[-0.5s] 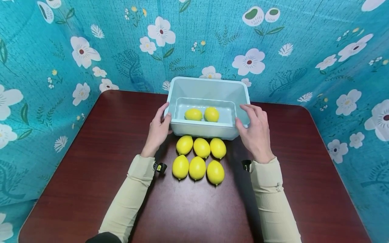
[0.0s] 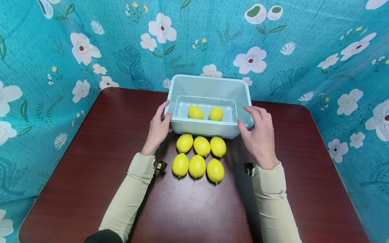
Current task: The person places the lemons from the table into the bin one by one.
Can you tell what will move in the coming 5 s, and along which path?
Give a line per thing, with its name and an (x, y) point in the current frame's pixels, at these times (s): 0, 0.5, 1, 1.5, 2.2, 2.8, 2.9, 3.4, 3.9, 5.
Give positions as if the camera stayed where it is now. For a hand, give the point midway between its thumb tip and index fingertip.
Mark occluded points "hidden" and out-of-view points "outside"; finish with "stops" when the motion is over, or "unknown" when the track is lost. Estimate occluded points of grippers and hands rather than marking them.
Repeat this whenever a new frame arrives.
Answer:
right hand: (245, 113) (245, 119) (241, 130) (237, 142) (220, 160) (212, 166) stops

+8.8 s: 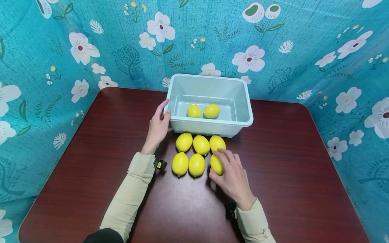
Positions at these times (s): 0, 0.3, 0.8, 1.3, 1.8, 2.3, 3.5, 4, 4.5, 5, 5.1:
yellow lemon: (217, 165) (218, 163) (221, 161) (224, 158) (225, 155) (228, 152) (237, 138) (239, 133) (241, 129) (242, 125) (242, 124)
right hand: (216, 162) (216, 160) (219, 158) (222, 156) (223, 152) (226, 149) (236, 137) (238, 133) (240, 127) (240, 123) (241, 122)

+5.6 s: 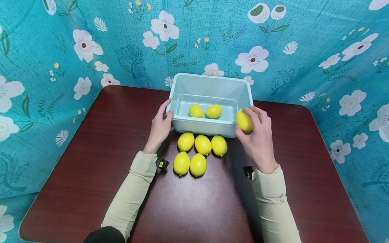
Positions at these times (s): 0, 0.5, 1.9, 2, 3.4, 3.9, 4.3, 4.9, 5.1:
yellow lemon: (245, 120) (245, 115) (235, 110) (235, 110) (233, 108) (204, 115) (194, 114) stops
left hand: (175, 104) (175, 104) (169, 99) stops
right hand: (244, 118) (244, 112) (236, 108) (236, 108) (233, 107) (233, 108) (234, 110) (232, 115) (232, 117)

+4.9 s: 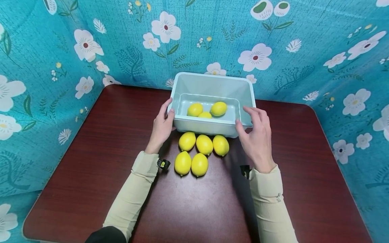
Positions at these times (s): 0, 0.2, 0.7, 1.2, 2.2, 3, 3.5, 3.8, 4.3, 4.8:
right hand: (244, 114) (244, 117) (242, 128) (225, 143) (218, 145) (220, 146) stops

